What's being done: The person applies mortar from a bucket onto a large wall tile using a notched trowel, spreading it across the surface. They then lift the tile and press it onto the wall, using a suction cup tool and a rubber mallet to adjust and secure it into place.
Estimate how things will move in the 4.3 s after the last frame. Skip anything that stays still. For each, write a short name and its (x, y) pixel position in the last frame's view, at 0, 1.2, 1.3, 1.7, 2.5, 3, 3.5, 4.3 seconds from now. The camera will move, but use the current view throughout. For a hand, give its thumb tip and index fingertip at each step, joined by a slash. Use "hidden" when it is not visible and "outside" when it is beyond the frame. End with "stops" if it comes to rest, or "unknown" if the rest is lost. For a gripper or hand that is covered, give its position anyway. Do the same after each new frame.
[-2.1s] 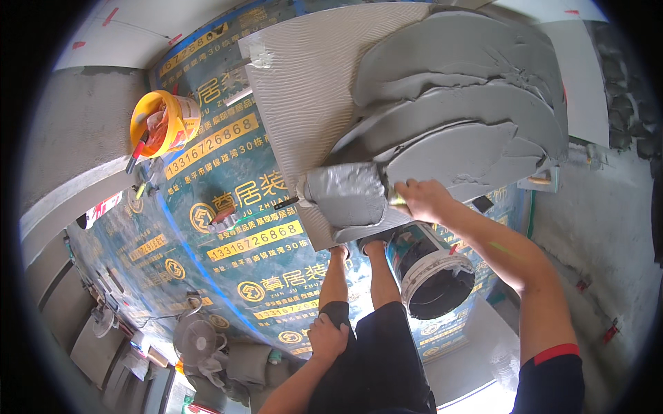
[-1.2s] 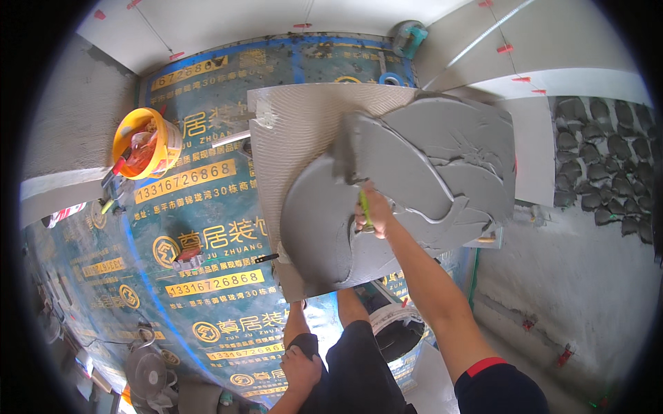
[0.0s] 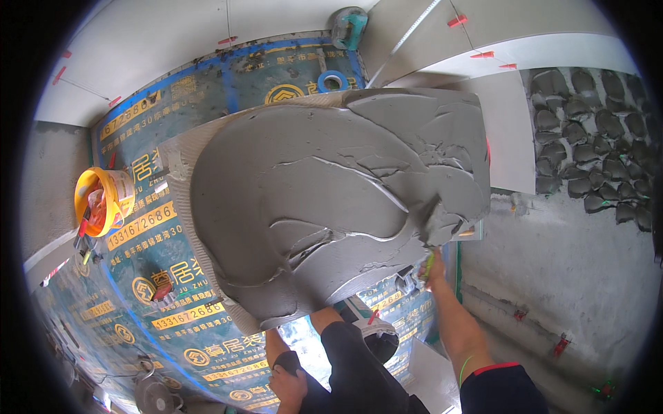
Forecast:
flat trowel with green handle: (433, 230) (349, 100) (386, 88) (398, 110) (301, 67) (380, 134) (225, 159) (285, 252)
left hand: (298, 373)/(276, 369) (312, 370)/(292, 372) (313, 372)/(292, 373) (315, 375)/(298, 379) (321, 371)/(298, 376) (316, 377)/(293, 380) (324, 373)/(301, 376) (324, 373)/(302, 375)
right hand: (438, 246)/(430, 260) (360, 120)/(372, 122) (395, 107)/(405, 111) (412, 137)/(414, 139) (316, 86)/(325, 82) (392, 167)/(399, 170) (265, 161)/(267, 154) (331, 252)/(321, 235)

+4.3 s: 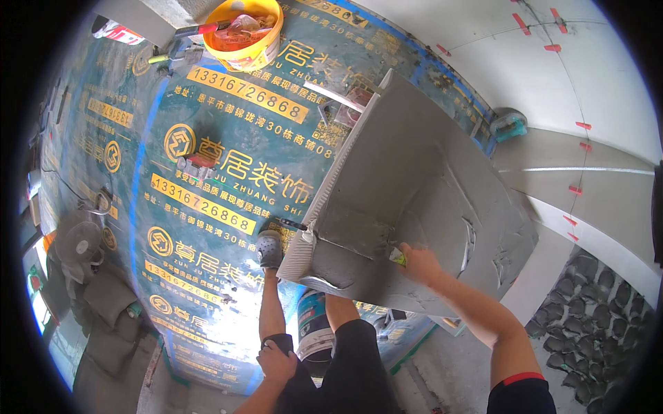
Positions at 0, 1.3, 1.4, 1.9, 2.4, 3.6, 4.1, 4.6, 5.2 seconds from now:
flat trowel with green handle: (363, 234) (420, 159) (433, 139) (431, 83) (380, 224) (334, 262) (299, 292) (344, 270) (283, 278)
left hand: (291, 354)/(266, 343) (290, 354)/(265, 343) (289, 354)/(265, 343) (290, 355)/(265, 344) (287, 349)/(264, 335) (250, 341)/(234, 321) (235, 341)/(222, 322) (228, 348)/(213, 326) (223, 349)/(208, 329)
right hand: (402, 263)/(403, 245) (430, 192)/(437, 201) (441, 173)/(450, 182) (441, 104)/(453, 110) (401, 243)/(405, 237) (355, 294)/(367, 291) (310, 325)/(325, 319) (333, 309)/(340, 304) (270, 319)/(282, 310)

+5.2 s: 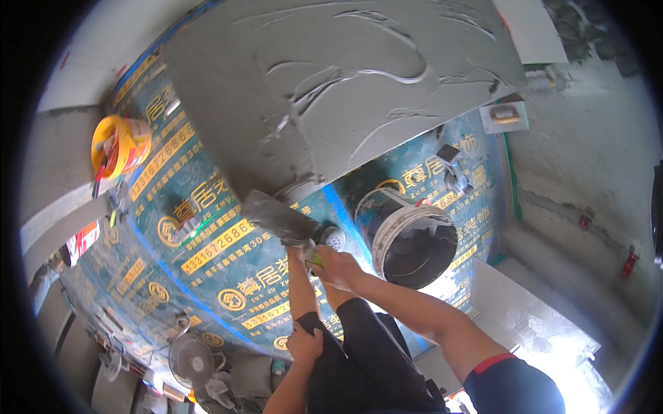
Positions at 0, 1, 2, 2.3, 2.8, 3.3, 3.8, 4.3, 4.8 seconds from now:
flat trowel with green handle: (286, 225) (438, 131) (392, 125) (282, 185) (352, 113) (488, 93) (524, 129) (428, 68) (275, 120)
left hand: (317, 331)/(294, 324) (297, 325)/(275, 312) (291, 308)/(272, 294) (293, 303)/(272, 288) (291, 277)/(268, 262) (300, 268)/(271, 259) (307, 267)/(274, 260) (299, 277)/(274, 272) (298, 282)/(275, 278)
right hand: (310, 268)/(318, 252) (434, 161)/(434, 166) (400, 166)/(406, 160) (297, 220)/(307, 218) (366, 157)/(379, 153) (490, 116)/(494, 123) (519, 139)/(521, 152) (441, 92)/(435, 110) (279, 158)/(293, 163)

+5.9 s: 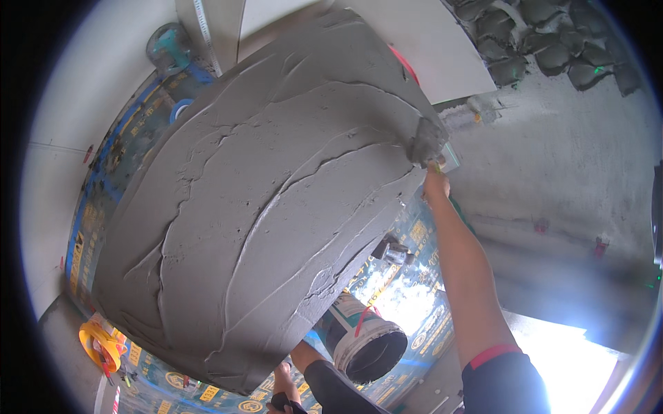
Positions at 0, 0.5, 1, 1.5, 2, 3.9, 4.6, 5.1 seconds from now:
flat trowel with green handle: (428, 147) (291, 127) (171, 326) (285, 235) (400, 219) (381, 375) (360, 380) (360, 380)
large rectangular wall tile: (264, 197) (264, 197) (264, 197) (264, 197) (264, 197) (264, 197) (264, 197) (254, 178)
right hand: (425, 159)/(425, 177) (315, 143)/(320, 161) (198, 348)/(210, 340) (300, 274)/(315, 263) (396, 244)/(395, 249) (373, 389)/(377, 381) (279, 382)/(279, 375) (256, 368)/(251, 366)

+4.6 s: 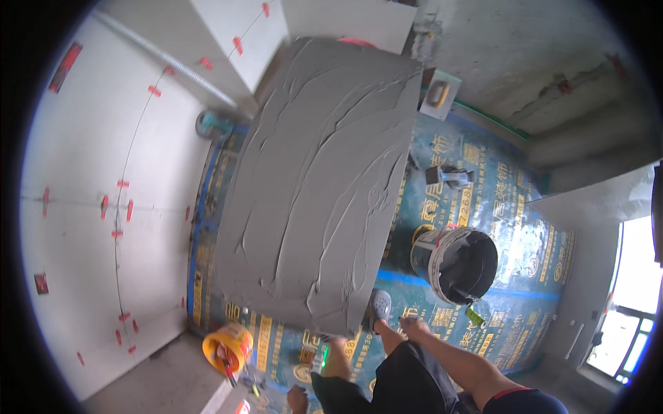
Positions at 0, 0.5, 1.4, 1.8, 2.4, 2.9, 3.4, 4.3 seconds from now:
large rectangular wall tile: (321, 181) (332, 178) (334, 196) (328, 207) (347, 74) outside outside outside
left hand: (307, 392)/(304, 391) (218, 279)/(217, 280) (214, 290)/(220, 292) (170, 294)/(179, 288) unknown
right hand: (398, 326)/(399, 321) (376, 320)/(374, 324) (383, 343)/(380, 351) (412, 381)/(400, 387) unknown

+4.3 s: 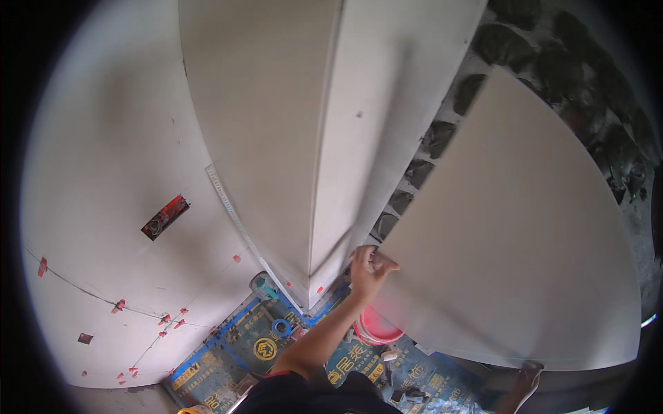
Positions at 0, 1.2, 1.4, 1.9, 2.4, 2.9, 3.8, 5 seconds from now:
large rectangular wall tile: (513, 238) (490, 219) (487, 259) (504, 301) (546, 234) (532, 191) (509, 175) (515, 174)
left hand: (391, 262)/(376, 249) (398, 236)/(390, 236) (415, 246)/(406, 245) (457, 266)/(443, 265) (488, 202)/(473, 220) (442, 137)/(429, 165) (416, 129)/(420, 154) (410, 133)/(421, 132)
right hand: (530, 368)/(536, 362) (527, 350)/(526, 347) (524, 352)/(522, 351) (531, 386)/(526, 380) (578, 354)/(569, 349) (588, 336)/(582, 330) (589, 311)/(583, 307) (584, 312)/(578, 308)

